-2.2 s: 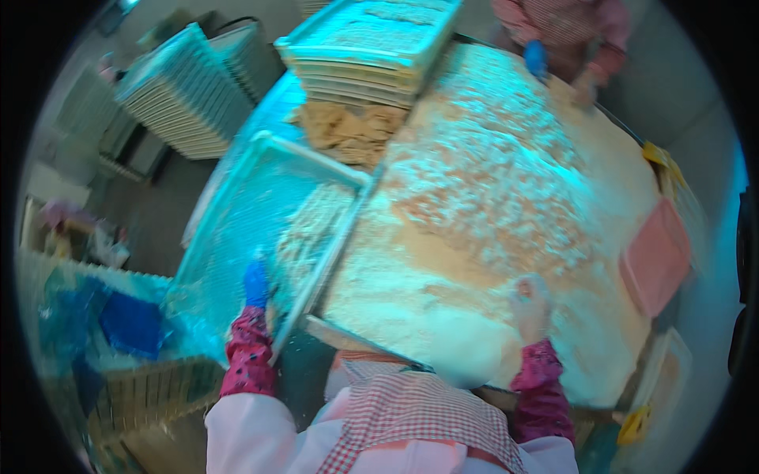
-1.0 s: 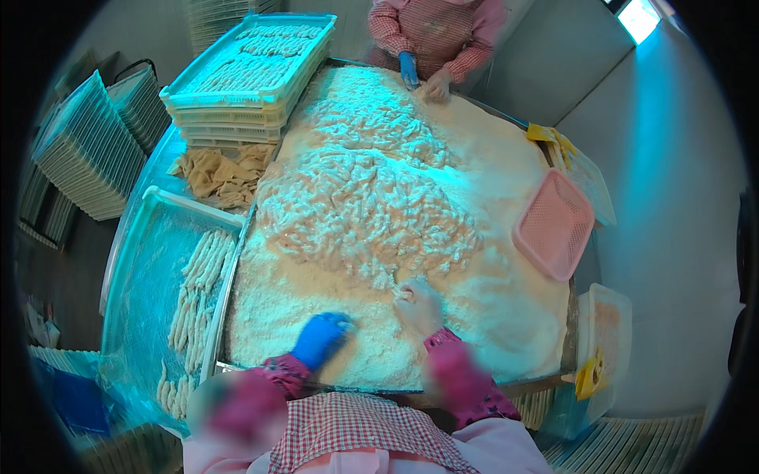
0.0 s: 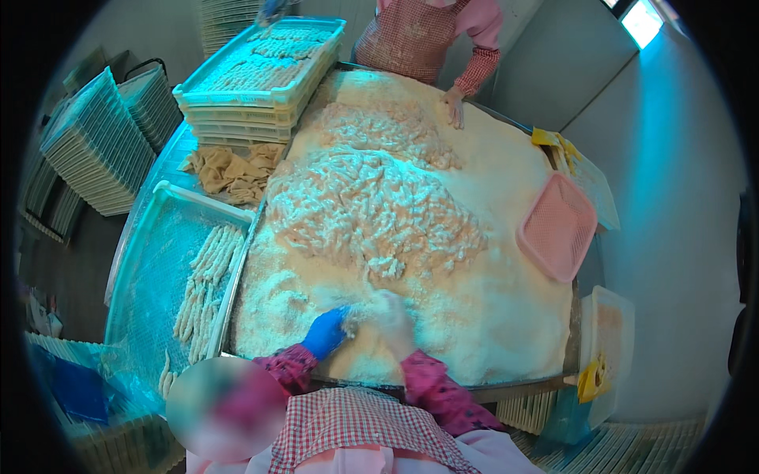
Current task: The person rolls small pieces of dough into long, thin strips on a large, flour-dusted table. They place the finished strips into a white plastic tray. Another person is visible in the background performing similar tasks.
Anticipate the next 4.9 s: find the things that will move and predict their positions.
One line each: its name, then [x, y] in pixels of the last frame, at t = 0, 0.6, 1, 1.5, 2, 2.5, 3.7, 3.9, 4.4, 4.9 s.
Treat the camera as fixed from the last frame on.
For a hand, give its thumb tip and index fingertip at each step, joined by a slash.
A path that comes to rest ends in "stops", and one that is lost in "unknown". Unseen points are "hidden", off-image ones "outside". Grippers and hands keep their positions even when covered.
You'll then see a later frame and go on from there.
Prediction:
floured dough strip: [359, 313] [371, 318] [351, 308] [330, 316] [175, 293] hidden hidden hidden hidden hidden
floured dough strip: hidden hidden hidden hidden hidden hidden [356, 290] [382, 329] [322, 312] [335, 319]
left hand: [344, 324]/[348, 304] [341, 330]/[347, 311] [361, 323]/[362, 305] [306, 296]/[327, 288] [163, 289]/[168, 284] [273, 309]/[268, 283] [365, 312]/[367, 295] [376, 333]/[385, 324] [323, 325]/[326, 309] [342, 310]/[349, 299]
right hand: [377, 310]/[387, 291] [399, 330]/[398, 313] [403, 309]/[406, 287] [379, 278]/[383, 259] [393, 277]/[392, 264] [394, 326]/[396, 308] [447, 325]/[444, 316] [426, 330]/[426, 324] [424, 322]/[424, 309] [411, 319]/[411, 304]

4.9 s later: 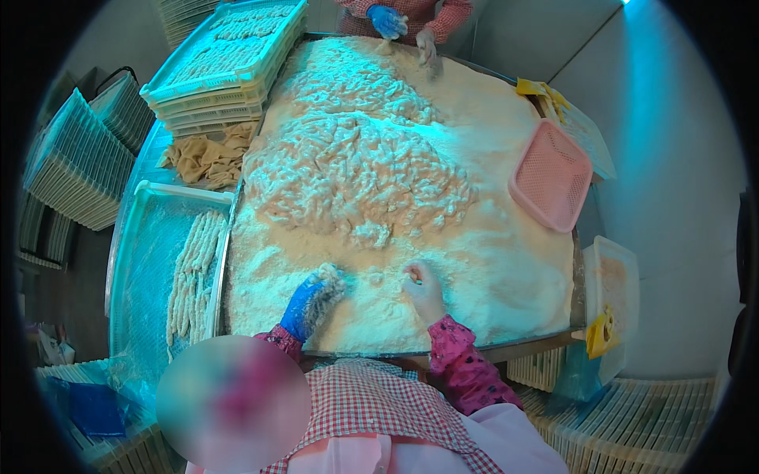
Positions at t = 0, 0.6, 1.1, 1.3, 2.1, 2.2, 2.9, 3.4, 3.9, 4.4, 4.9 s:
floured dough strip: [324, 292] [344, 283] [336, 277] [352, 264] [336, 279] [326, 291] [342, 267] [350, 259] [363, 252] [175, 225] [181, 233]
left hand: [329, 281]/[336, 269] [343, 293]/[343, 278] [318, 268]/[341, 252] [341, 300]/[333, 267] [317, 268]/[339, 256] [307, 268]/[329, 262] [331, 256]/[348, 244] [348, 292]/[352, 246] [359, 296]/[356, 237] [166, 218]/[175, 208] [185, 231]/[190, 217]
right hand: [403, 282]/[402, 267] [389, 281]/[386, 267] [340, 297]/[338, 270] [336, 289]/[324, 263] [359, 283]/[358, 252] [395, 278]/[397, 263] [350, 306]/[347, 280] [357, 332]/[359, 263] [350, 320]/[365, 255] [356, 225]/[352, 206] [365, 282]/[359, 271]

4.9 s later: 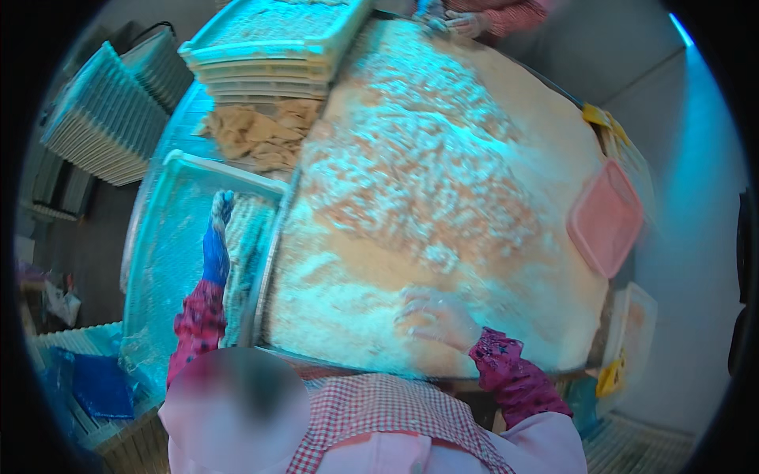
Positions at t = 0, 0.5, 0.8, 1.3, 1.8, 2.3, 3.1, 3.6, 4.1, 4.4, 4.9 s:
floured dough strip: hidden [445, 257] [467, 274] [458, 260] [424, 289] [415, 301] [401, 303] [390, 305] [149, 273] hidden hidden
floured dough strip: hidden hidden hidden hidden hidden hidden hidden hidden [434, 257] [457, 265] [459, 276]
left hand: [227, 216]/[233, 197] [399, 319]/[402, 303] [385, 312]/[391, 299] [364, 293]/[365, 280] [395, 307]/[403, 289] [398, 309]/[404, 288] [381, 300]/[383, 284] [381, 292]/[401, 280] [166, 270]/[177, 260] [184, 267]/[184, 252] [387, 292]/[393, 284]
right hand: [429, 307]/[425, 295] [446, 267]/[455, 261] [460, 275]/[467, 269] [459, 273]/[470, 269] [436, 297]/[448, 281] [424, 312]/[429, 295] [432, 261]/[442, 250] [397, 307]/[411, 273] [440, 270]/[444, 262] [465, 288]/[465, 277] [465, 301]/[471, 286]

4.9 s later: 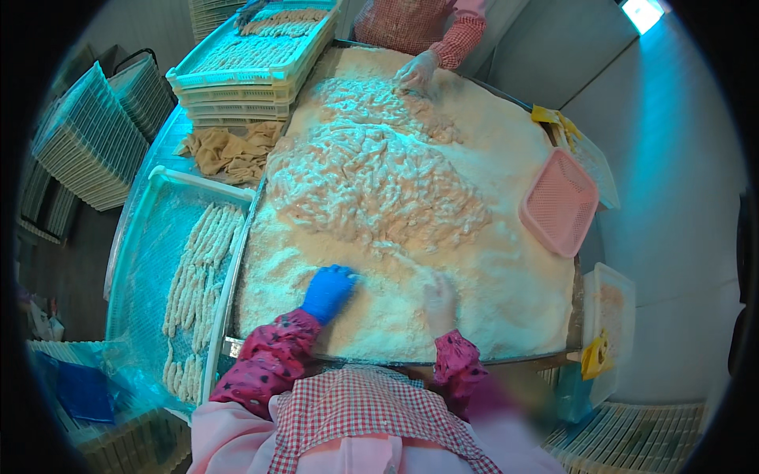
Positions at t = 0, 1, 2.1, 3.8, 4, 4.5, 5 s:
floured dough strip: [413, 265] [354, 299] [170, 309] hidden hidden hidden hidden
floured dough strip: hidden hidden [456, 249] hidden [383, 295] [389, 289] [378, 299]
left hand: [348, 288]/[353, 280] [345, 284]/[358, 283] [153, 298]/[157, 291] [291, 261]/[295, 242] [354, 313]/[364, 292] [363, 291]/[366, 280] [362, 280]/[376, 257]
right hand: [421, 289]/[426, 274] [420, 290]/[428, 276] [451, 261]/[453, 252] [399, 307]/[400, 292] [399, 308]/[400, 292] [416, 306]/[412, 292] [384, 297]/[386, 270]

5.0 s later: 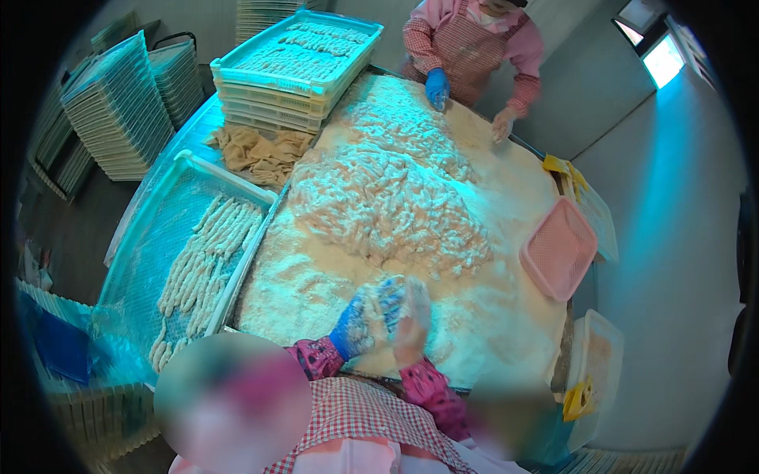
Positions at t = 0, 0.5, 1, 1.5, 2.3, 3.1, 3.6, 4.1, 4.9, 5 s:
floured dough strip: [376, 314] [386, 299] [129, 302] [150, 350] hidden hidden hidden hidden hidden hidden
floured dough strip: hidden hidden hidden hidden [374, 308] [348, 310] [381, 300] [373, 299] [196, 207] [206, 204]
left hand: [364, 294]/[379, 275] [371, 304]/[383, 295] [128, 305]/[134, 289] [140, 341]/[145, 335] [352, 318]/[364, 302] [345, 306]/[357, 296] [356, 293]/[377, 282] [361, 309]/[368, 292] [192, 198]/[201, 199] [196, 195]/[205, 195]
right hand: [382, 312]/[388, 288] [382, 297]/[393, 269] [326, 303]/[320, 284] [396, 299]/[394, 293] [400, 329]/[400, 312] [407, 331]/[405, 316] [368, 318]/[370, 292] [364, 307]/[370, 276] [383, 212]/[388, 203] [389, 210]/[393, 202]

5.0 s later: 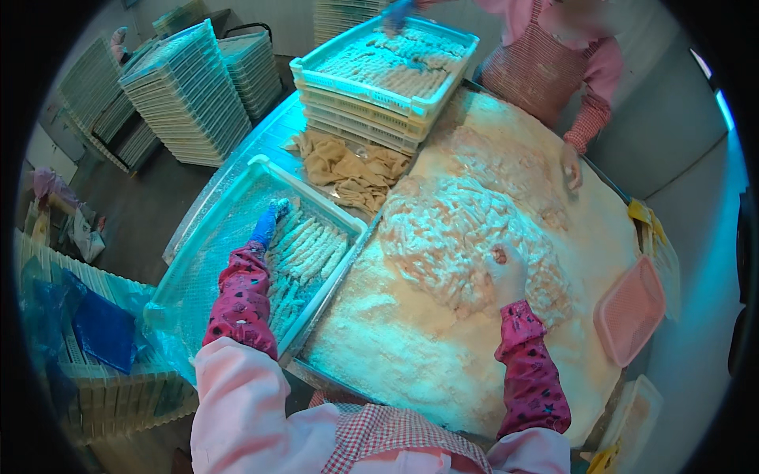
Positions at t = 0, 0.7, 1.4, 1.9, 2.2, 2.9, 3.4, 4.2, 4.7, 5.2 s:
floured dough strip: hidden [454, 367] [432, 335] [463, 352] [455, 351] [469, 351] [425, 336] [282, 310] [191, 337] hidden
left hand: [273, 202]/[283, 201] [435, 382]/[450, 358] [438, 346]/[444, 334] [464, 347]/[474, 345] [443, 325]/[468, 323] [458, 352]/[468, 329] [425, 338]/[414, 334] [258, 301]/[281, 292] [187, 334]/[191, 327] [401, 365]/[403, 337]
right hand: [486, 258]/[491, 251] [469, 371]/[477, 357] [499, 370]/[502, 360] [499, 373]/[499, 361] [444, 379]/[457, 357] [457, 365]/[467, 339] [488, 369]/[505, 351] [468, 310]/[476, 294] [486, 299]/[491, 293] [447, 324]/[458, 315]

